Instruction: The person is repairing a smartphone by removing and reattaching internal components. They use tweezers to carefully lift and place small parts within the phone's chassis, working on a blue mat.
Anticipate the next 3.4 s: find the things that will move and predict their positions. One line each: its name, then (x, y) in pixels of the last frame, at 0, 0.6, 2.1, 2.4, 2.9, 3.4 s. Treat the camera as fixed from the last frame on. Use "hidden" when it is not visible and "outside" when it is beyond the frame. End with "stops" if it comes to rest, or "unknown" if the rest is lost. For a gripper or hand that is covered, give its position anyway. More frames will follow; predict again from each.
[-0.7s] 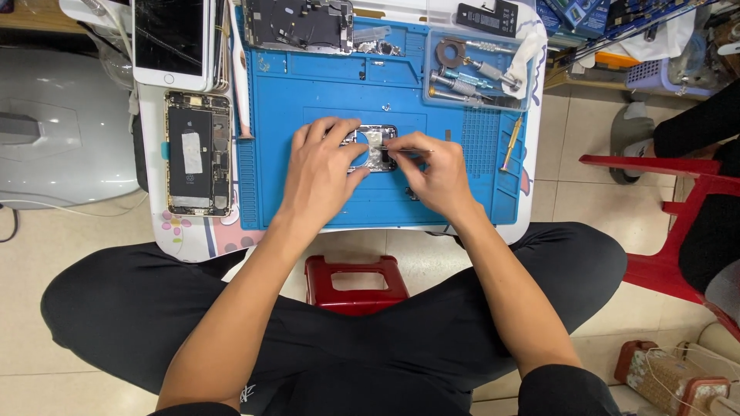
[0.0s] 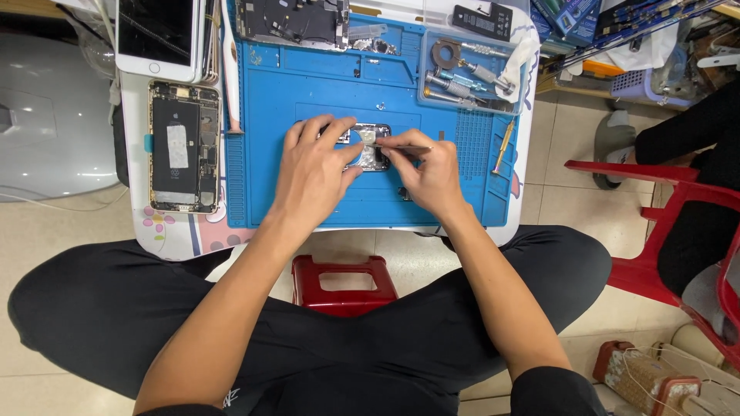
metal tweezers: (404, 147) (404, 149) (411, 146) (406, 145) (401, 146) (421, 139)

